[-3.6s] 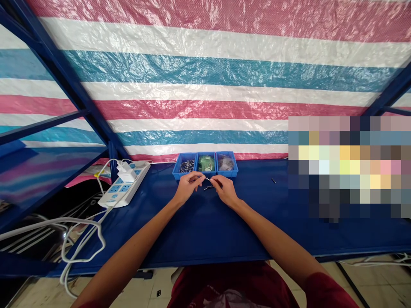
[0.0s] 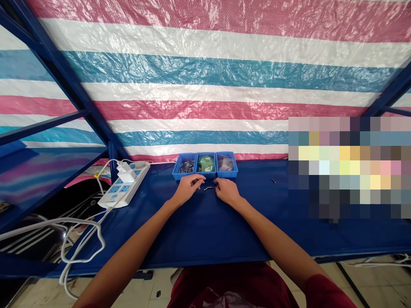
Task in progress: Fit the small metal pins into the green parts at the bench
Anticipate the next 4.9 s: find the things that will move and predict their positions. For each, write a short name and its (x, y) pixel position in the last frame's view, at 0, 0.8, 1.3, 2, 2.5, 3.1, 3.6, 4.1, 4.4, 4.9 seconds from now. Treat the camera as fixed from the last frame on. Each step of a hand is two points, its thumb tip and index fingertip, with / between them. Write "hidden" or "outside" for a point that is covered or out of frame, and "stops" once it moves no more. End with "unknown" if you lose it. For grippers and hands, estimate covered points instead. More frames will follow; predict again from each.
left hand: (202, 180)/(206, 180) (204, 182)/(207, 182) (204, 182)/(207, 182) (209, 186)/(209, 185) (206, 182)/(206, 184) (206, 182)/(206, 184) (208, 187)/(208, 191) (206, 182)/(207, 184) stops
right hand: (217, 187)/(214, 184) (217, 184)/(214, 181) (215, 181)/(213, 180) (215, 178)/(216, 178) (214, 179)/(213, 180) stops

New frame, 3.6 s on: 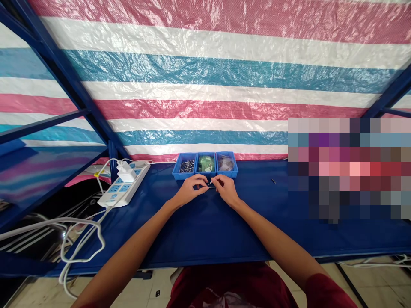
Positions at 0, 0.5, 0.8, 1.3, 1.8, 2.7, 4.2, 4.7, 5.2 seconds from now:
left hand: (209, 187)/(208, 190) (206, 182)/(208, 184) (206, 183)/(208, 182) (205, 183)/(208, 185) (204, 183)/(208, 182) (205, 179)/(206, 172) (205, 180)/(206, 177) (204, 178)/(203, 186) (203, 177)/(204, 177)

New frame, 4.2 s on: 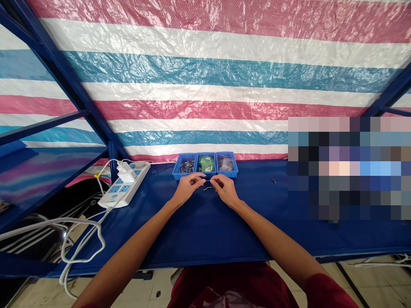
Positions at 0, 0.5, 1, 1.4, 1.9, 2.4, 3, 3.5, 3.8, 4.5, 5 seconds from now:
left hand: (205, 180)/(206, 178) (204, 178)/(203, 186) (203, 178)/(205, 177) (205, 180)/(208, 177) (206, 181)/(207, 176) (205, 179)/(205, 179) (206, 181)/(208, 179) (202, 175)/(206, 175) (206, 181)/(207, 182) (204, 181)/(207, 175) (205, 181)/(207, 176)

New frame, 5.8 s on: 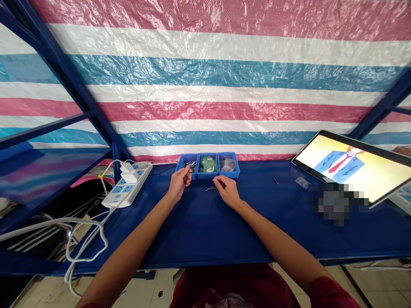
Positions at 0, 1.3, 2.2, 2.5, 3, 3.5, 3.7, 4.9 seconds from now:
left hand: (191, 167)/(192, 172) (207, 191)/(206, 191) (208, 187)/(208, 186) (207, 184)/(207, 186) (208, 184)/(207, 185) (207, 182)/(207, 188) (208, 183)/(207, 182) (209, 183)/(208, 182)
right hand: (215, 180)/(212, 183) (218, 188)/(216, 188) (213, 185)/(212, 188) (212, 183)/(210, 184) (214, 180)/(213, 187) stops

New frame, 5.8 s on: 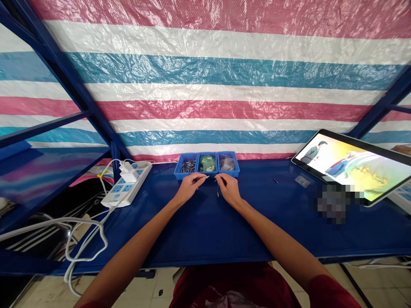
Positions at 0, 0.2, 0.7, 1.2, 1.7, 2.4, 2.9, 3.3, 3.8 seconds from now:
right hand: (217, 176)/(213, 179) (213, 180)/(211, 178) (213, 179)/(211, 182) (211, 182)/(210, 186) (216, 178)/(212, 182) (212, 181)/(211, 184) (211, 181)/(211, 184) (218, 176)/(215, 180) (218, 177)/(214, 181)

